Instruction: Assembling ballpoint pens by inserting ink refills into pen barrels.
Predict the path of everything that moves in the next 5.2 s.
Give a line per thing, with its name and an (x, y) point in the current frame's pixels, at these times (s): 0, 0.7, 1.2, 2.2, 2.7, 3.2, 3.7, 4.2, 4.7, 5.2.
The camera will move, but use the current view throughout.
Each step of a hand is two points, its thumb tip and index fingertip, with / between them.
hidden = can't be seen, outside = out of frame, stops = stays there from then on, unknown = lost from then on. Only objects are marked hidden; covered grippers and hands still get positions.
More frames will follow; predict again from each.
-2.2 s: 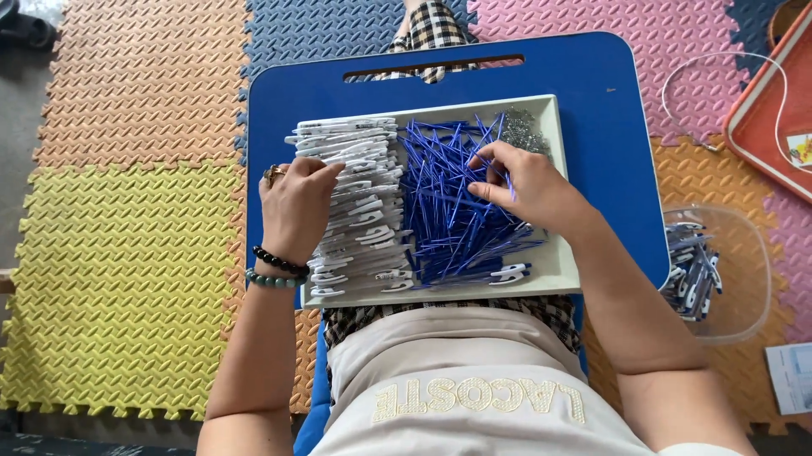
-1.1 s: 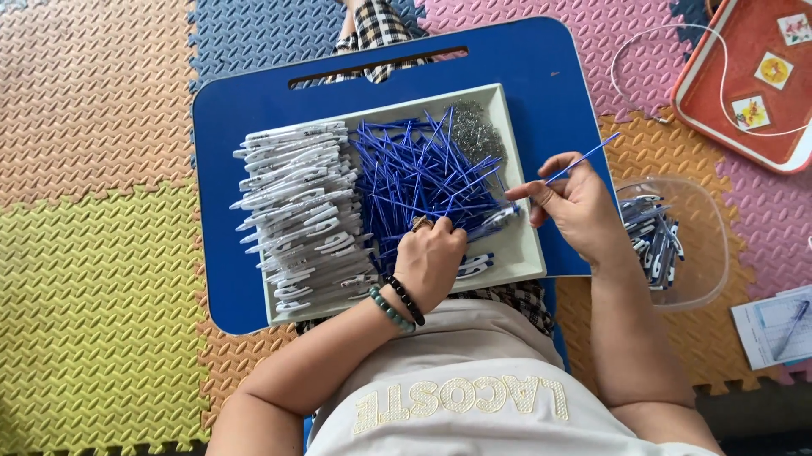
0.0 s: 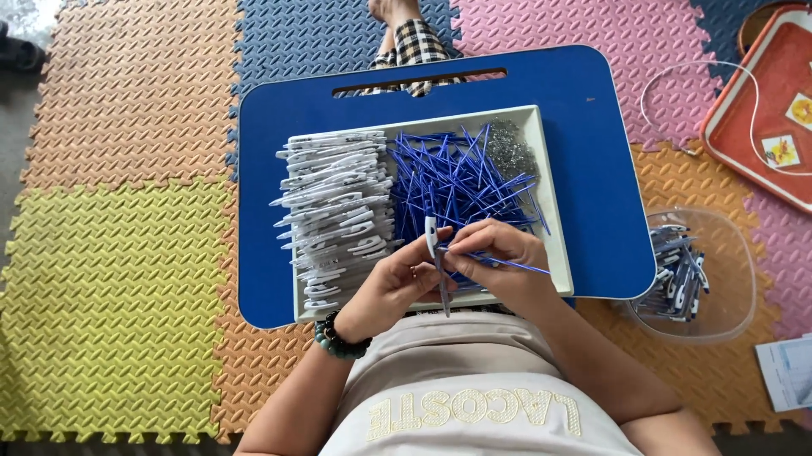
white and clear pen barrel: (438, 263) (439, 261) (437, 264) (412, 273) (377, 292) (363, 294) (317, 204) hidden hidden hidden
white and clear pen barrel: (488, 277) (488, 277) (488, 277) (488, 277) (488, 277) (488, 277) (488, 277) (488, 277) (489, 275) (481, 262)
blue ink refill: (500, 261) (494, 275) (501, 229) (486, 211) (487, 212) (495, 202) (563, 149) (498, 197) (530, 172) (596, 193)
blue ink refill: hidden hidden hidden hidden (429, 238) (462, 212) (553, 144) hidden hidden hidden
left hand: (436, 274)/(444, 230) (439, 276)/(441, 227) (434, 274)/(436, 227) (403, 264)/(418, 232) (380, 269)/(404, 248) (365, 270)/(389, 245) (314, 203)/(314, 205) (462, 284)/(463, 278) (471, 282)/(468, 284) (472, 266)/(482, 257)
right hand: (450, 262)/(456, 254) (443, 263)/(450, 262) (457, 230)/(455, 204) (443, 206)/(420, 224) (447, 217)/(421, 214) (477, 196)/(461, 199) (539, 137)/(535, 150) (469, 192)/(476, 198) (517, 170)/(495, 183) (541, 171)/(542, 165)

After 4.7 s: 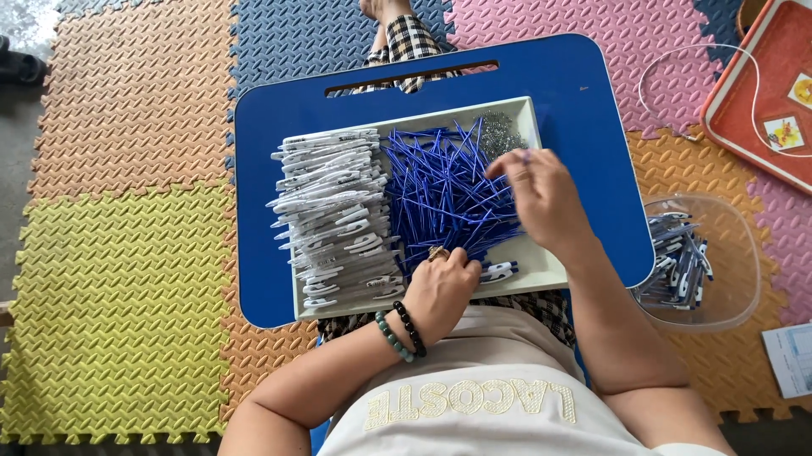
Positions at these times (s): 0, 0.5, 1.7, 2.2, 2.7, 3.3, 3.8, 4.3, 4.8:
white and clear pen barrel: (487, 267) (478, 255) (428, 241) (426, 239) (422, 242) (423, 236) (427, 255) (399, 277) (404, 274)
blue ink refill: (523, 162) (589, 180) (486, 236) (472, 255) (482, 233) (469, 259) (484, 184) (498, 151) (517, 141)
left hand: (470, 275)/(467, 277) (469, 259)/(479, 249) (429, 245)/(427, 210) (424, 244)/(419, 210) (421, 241)/(419, 209) (423, 243)/(417, 209) (428, 256)/(432, 222) (398, 277)/(405, 236) (400, 264)/(409, 226)
right hand: (509, 160)/(489, 174) (533, 160)/(534, 154) (436, 236)/(449, 234) (432, 232)/(437, 238) (435, 233)/(446, 232) (429, 235)/(432, 238) (443, 192)/(441, 200) (474, 147)/(470, 155) (430, 206)/(411, 218)

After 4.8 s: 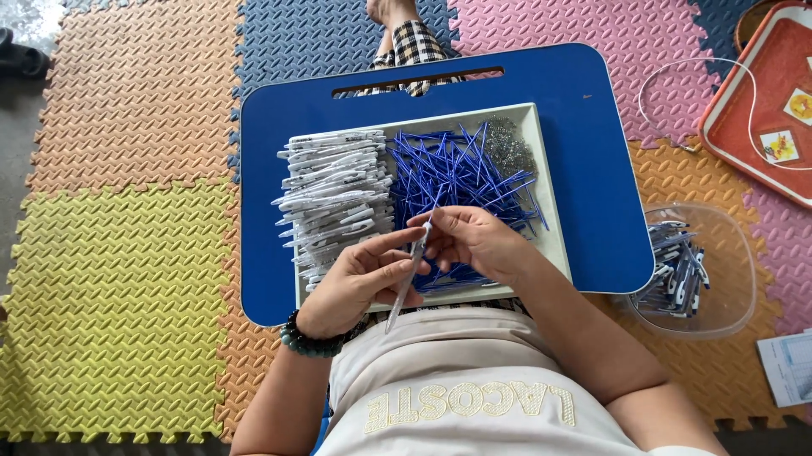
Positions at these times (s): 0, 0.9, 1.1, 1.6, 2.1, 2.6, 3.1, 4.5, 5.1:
white and clear pen barrel: (409, 276) (321, 210) (323, 209) hidden hidden hidden hidden hidden hidden
white and clear pen barrel: (488, 282) (488, 282) (488, 282) (488, 280) (466, 251) (444, 244) (442, 244) (431, 271) (416, 281)
blue ink refill: (523, 148) (555, 132) (556, 133) (580, 130) (591, 154) (500, 220) (496, 233) (502, 212) (503, 200)
left hand: (405, 266)/(414, 229) (321, 217)/(312, 214) (323, 228)/(315, 216) (474, 278)/(475, 283) (463, 257)/(468, 246) (438, 244)/(440, 214) (437, 248)/(434, 216) (429, 275)/(439, 241) (416, 273)/(423, 226)
right hand: (436, 209)/(416, 220) (546, 129)/(540, 139) (544, 132)/(535, 142) (569, 131)/(559, 132) (537, 157)/(549, 160) (449, 232)/(463, 227) (448, 232)/(461, 230) (462, 215)/(453, 214) (463, 212)/(465, 210)

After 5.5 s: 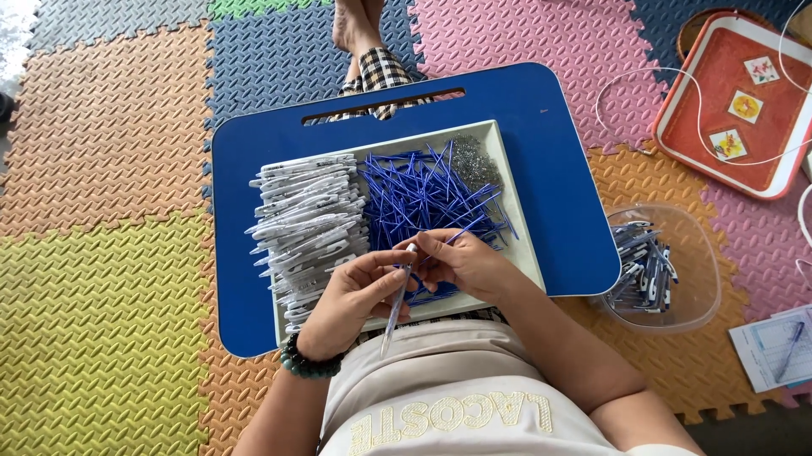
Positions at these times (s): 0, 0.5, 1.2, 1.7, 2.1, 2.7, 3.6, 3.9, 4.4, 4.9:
white and clear pen barrel: (398, 299) (363, 294) (323, 267) (332, 265) hidden hidden hidden hidden hidden hidden
blue ink refill: (457, 236) (450, 224) (527, 183) (556, 157) (475, 200) hidden hidden hidden hidden hidden
blue ink refill: hidden (422, 235) (497, 172) (539, 140) hidden hidden hidden hidden hidden hidden
bunch of white and clear pen barrels: hidden hidden hidden hidden hidden hidden (699, 251) (520, 243) (439, 263) (439, 275)
left hand: (399, 274)/(409, 254) (377, 259)/(391, 253) (310, 240)/(289, 203) (345, 272)/(351, 268) (350, 289)/(346, 276) (352, 301)/(344, 286) (349, 282)/(342, 268) (377, 265)/(373, 245) (420, 295)/(422, 282) (395, 292)/(398, 249)
right hand: (421, 233)/(401, 247) (454, 202)/(425, 203) (496, 164)/(485, 174) (533, 133)/(521, 142) (450, 203)/(456, 191) (629, 176)/(636, 168) (701, 283)/(712, 290) (560, 262)/(555, 262) (465, 285)/(467, 250) (465, 228)/(470, 229)

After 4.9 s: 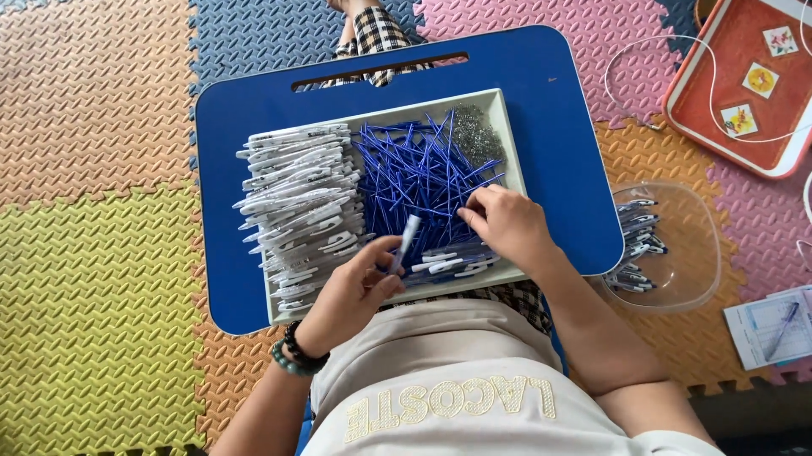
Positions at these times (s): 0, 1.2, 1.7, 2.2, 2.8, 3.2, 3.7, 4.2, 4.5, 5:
white and clear pen barrel: (401, 251) (410, 249) (407, 245) (408, 261) (375, 283) (385, 281) (331, 264) (318, 265) hidden hidden
blue ink refill: hidden (465, 245) (448, 279) (467, 191) (504, 148) (454, 203) (513, 159) (536, 140) (480, 177) (508, 165)
blue ink refill: hidden hidden hidden hidden (396, 215) (411, 197) (490, 135) (524, 116) hidden hidden
left hand: (395, 279)/(399, 235) (416, 261)/(407, 228) (412, 260)/(399, 226) (413, 274)/(409, 239) (380, 290)/(380, 245) (394, 288)/(391, 234) (332, 272)/(337, 255) (313, 278)/(317, 267) (387, 272)/(388, 265) (429, 267)/(437, 258)
right hand: (466, 213)/(471, 213) (419, 245)/(427, 244) (412, 247)/(414, 249) (419, 199)/(421, 208) (466, 134)/(464, 150) (403, 215)/(398, 222) (474, 142)/(469, 152) (509, 119)/(500, 121) (455, 193)/(460, 193) (474, 178)/(476, 163)

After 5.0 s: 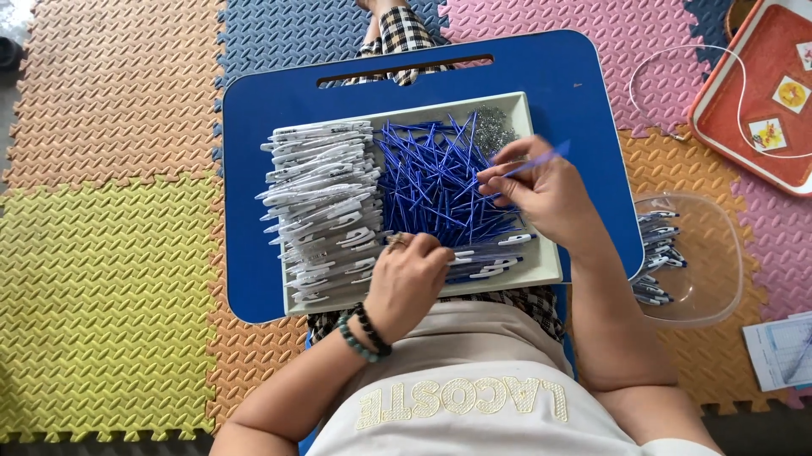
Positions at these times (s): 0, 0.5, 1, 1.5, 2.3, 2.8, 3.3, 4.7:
white and clear pen barrel: (454, 256) (408, 251) (414, 252) (411, 249) (395, 292) (389, 288) (383, 298) (367, 288)
blue ink refill: (528, 165) (474, 225) (465, 243) (455, 277) (507, 166) (488, 173) hidden hidden
blue ink refill: hidden hidden hidden hidden hidden hidden (429, 224) (449, 211)
left hand: (443, 265)/(452, 256) (386, 217)/(396, 199) (390, 219)/(399, 201) (393, 218)/(396, 199) (406, 251)/(415, 238) (390, 234)/(404, 227) (396, 243)/(409, 240) (372, 239)/(378, 214)
right hand: (493, 177)/(495, 161) (435, 247)/(440, 231) (417, 251)/(424, 243) (413, 254)/(412, 254) (468, 159)/(456, 161) (438, 197)/(440, 174) (458, 190)/(446, 194) (439, 212)/(444, 207)

